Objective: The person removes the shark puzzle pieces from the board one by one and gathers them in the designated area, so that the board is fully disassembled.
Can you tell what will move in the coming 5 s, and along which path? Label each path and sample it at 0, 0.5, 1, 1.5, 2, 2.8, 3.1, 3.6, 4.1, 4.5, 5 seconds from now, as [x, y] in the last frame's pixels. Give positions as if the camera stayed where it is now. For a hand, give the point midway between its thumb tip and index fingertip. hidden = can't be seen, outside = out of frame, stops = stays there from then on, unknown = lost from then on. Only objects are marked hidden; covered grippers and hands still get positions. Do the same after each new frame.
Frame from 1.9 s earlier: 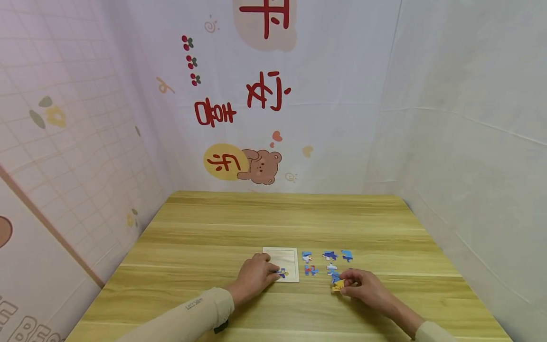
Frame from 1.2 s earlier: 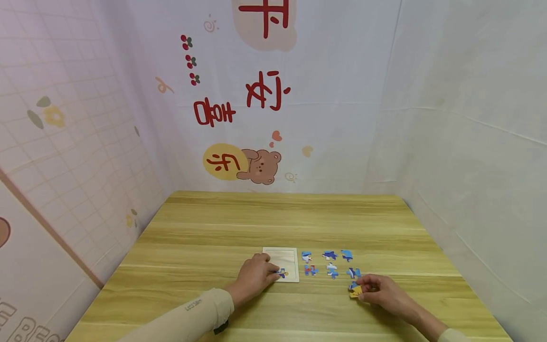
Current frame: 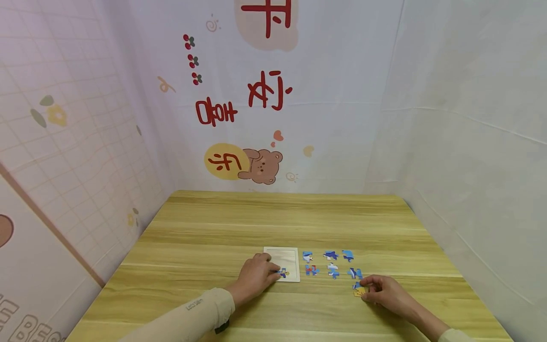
dark blue and yellow edge puzzle piece: [284, 274] [284, 274] [284, 274] [284, 274] [281, 272] [281, 272] [280, 272] [281, 273] [285, 273] [294, 277] [311, 283]
right hand: [362, 295] [355, 291] [319, 280] [287, 275] [284, 277] [281, 275] [281, 275] [283, 276] [289, 276] [298, 280] [315, 283]

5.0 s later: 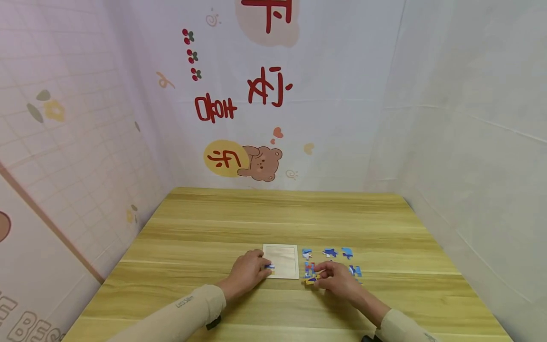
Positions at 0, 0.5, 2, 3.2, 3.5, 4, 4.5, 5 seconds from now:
dark blue and yellow edge puzzle piece: [310, 280] [325, 281] [335, 285] stops
right hand: [314, 281] [329, 284] [340, 289] [293, 272] [282, 268] [275, 269] [272, 272] [270, 273]

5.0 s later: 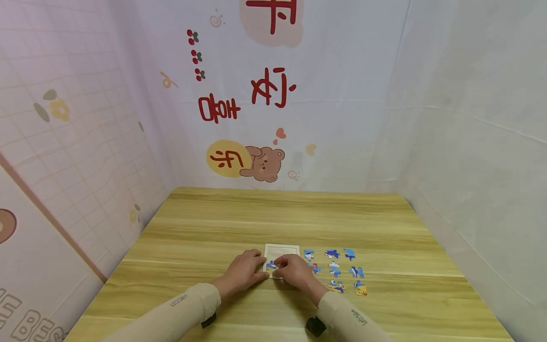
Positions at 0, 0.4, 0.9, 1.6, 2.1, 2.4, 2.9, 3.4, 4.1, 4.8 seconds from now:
light blue and yellow corner puzzle piece: [271, 268] [270, 267] [270, 267] [273, 266] [282, 266] [289, 267] [307, 267] [312, 276] [312, 281] [313, 283]
right hand: [273, 273] [272, 272] [271, 272] [274, 270] [283, 269] [291, 271] [308, 270] [313, 280] [313, 287] [316, 289]

